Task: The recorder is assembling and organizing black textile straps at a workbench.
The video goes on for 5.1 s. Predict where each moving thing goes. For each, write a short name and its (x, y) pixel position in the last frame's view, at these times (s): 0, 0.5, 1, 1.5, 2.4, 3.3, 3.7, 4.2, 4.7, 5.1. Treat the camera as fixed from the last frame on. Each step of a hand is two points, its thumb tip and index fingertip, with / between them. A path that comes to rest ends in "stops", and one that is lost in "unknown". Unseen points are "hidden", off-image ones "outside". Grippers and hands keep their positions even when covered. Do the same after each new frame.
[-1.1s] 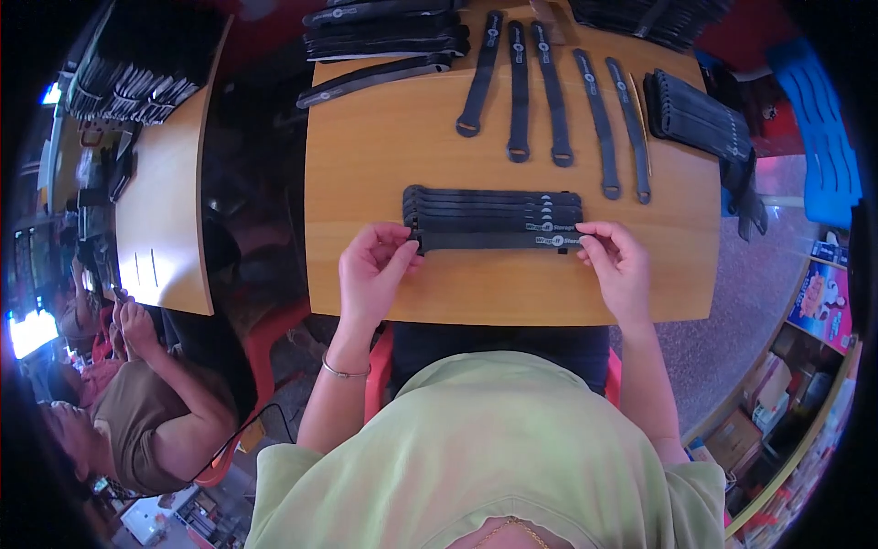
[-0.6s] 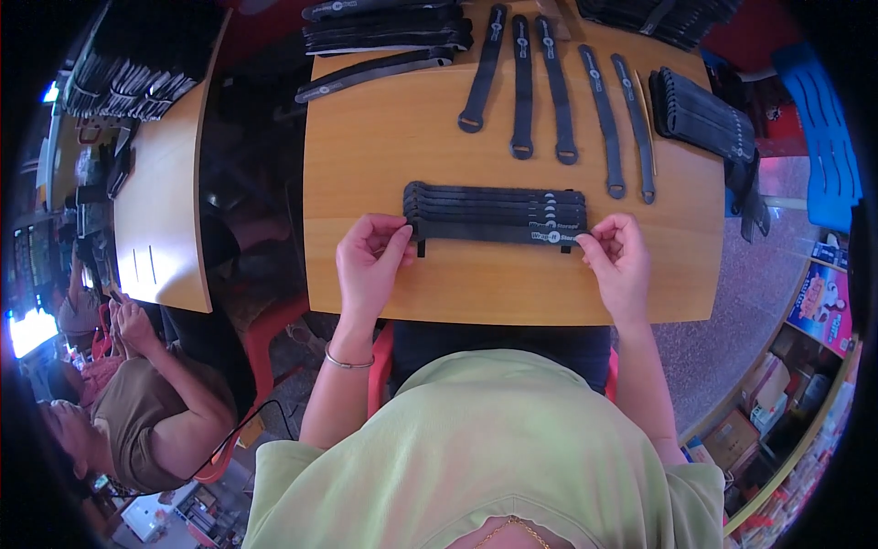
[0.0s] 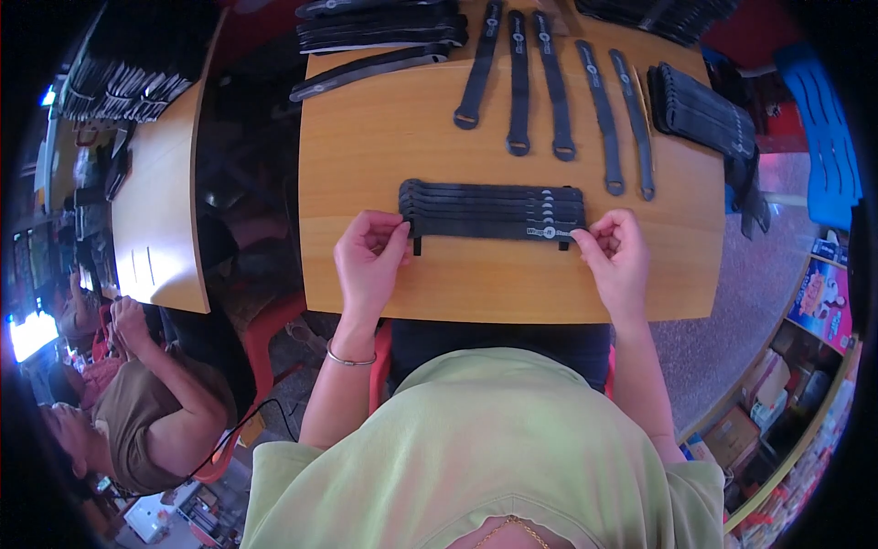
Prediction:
right hand: (579, 229)/(600, 224) (575, 226)/(596, 226) (574, 223)/(594, 226) (572, 224)/(593, 224) (573, 225)/(587, 221) (581, 228)/(584, 219) (546, 247)/(566, 194) (550, 229)/(557, 182) (556, 216)/(561, 170) (556, 222)/(564, 176)

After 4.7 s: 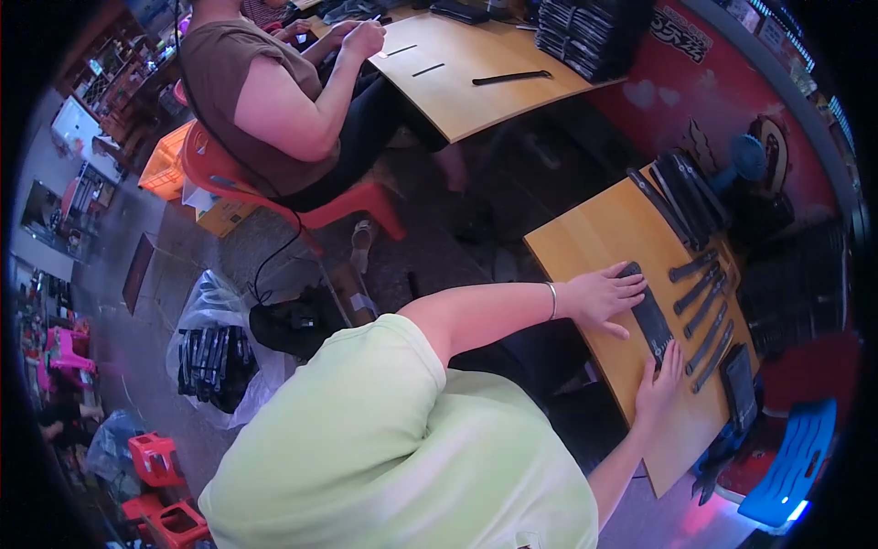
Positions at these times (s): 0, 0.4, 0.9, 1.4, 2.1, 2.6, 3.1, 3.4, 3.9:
right hand: (657, 355)/(677, 338) (655, 357)/(677, 341) (653, 358)/(678, 342) (655, 357)/(675, 343) (657, 354)/(675, 342) (656, 356)/(675, 342) (655, 356)/(674, 342) (657, 354)/(675, 344) (711, 362)/(730, 356)

